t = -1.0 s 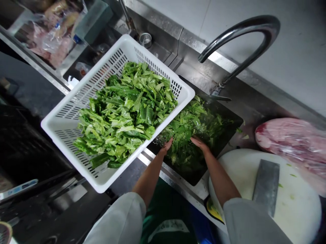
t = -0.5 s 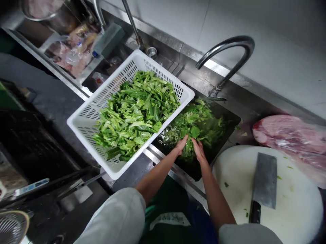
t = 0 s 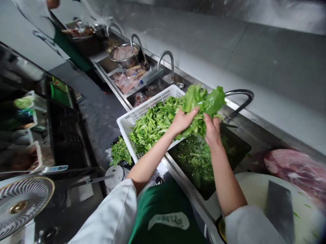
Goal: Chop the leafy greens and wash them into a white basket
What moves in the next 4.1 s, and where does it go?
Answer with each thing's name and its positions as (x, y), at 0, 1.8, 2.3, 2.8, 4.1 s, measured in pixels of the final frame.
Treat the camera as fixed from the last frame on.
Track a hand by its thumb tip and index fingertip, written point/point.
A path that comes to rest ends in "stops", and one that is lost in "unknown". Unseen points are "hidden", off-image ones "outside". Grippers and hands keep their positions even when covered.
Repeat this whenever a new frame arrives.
bunch of chopped leafy greens: hidden hidden hidden (200, 157) (158, 124)
left hand: (198, 107)/(198, 107) (172, 160)/(172, 162) (172, 161)/(172, 162) (160, 152)/(162, 154) (158, 130)/(154, 121)

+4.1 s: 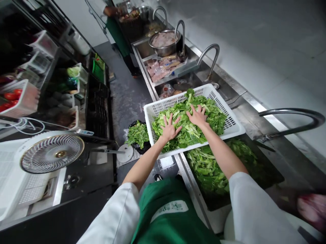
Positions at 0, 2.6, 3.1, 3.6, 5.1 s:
bunch of chopped leafy greens: hidden (214, 172) (255, 132) (185, 122) hidden
left hand: (183, 127)/(180, 117) (220, 168)/(214, 169) (258, 137)/(257, 129) (178, 123)/(170, 115) unknown

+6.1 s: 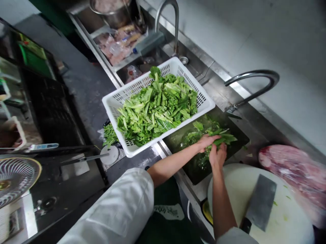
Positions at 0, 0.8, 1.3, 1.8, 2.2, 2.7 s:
bunch of chopped leafy greens: (218, 139) (160, 97) hidden hidden hidden hidden
left hand: (222, 134)/(219, 138) (153, 112)/(145, 96) (160, 127)/(156, 116) (153, 151)/(156, 146) (91, 174)/(111, 171) (44, 229)/(68, 216)
right hand: (210, 143)/(212, 139) (176, 92)/(173, 82) (209, 127)/(212, 124) unknown

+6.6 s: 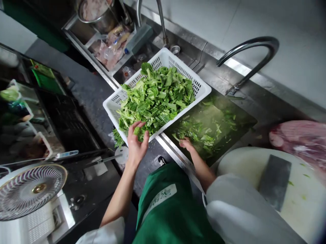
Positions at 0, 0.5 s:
pale green leaf with stalk: (178, 139) (197, 100)
left hand: (148, 130)/(146, 123) (161, 132)/(162, 127)
right hand: (179, 139)/(180, 139) (196, 102)/(197, 107)

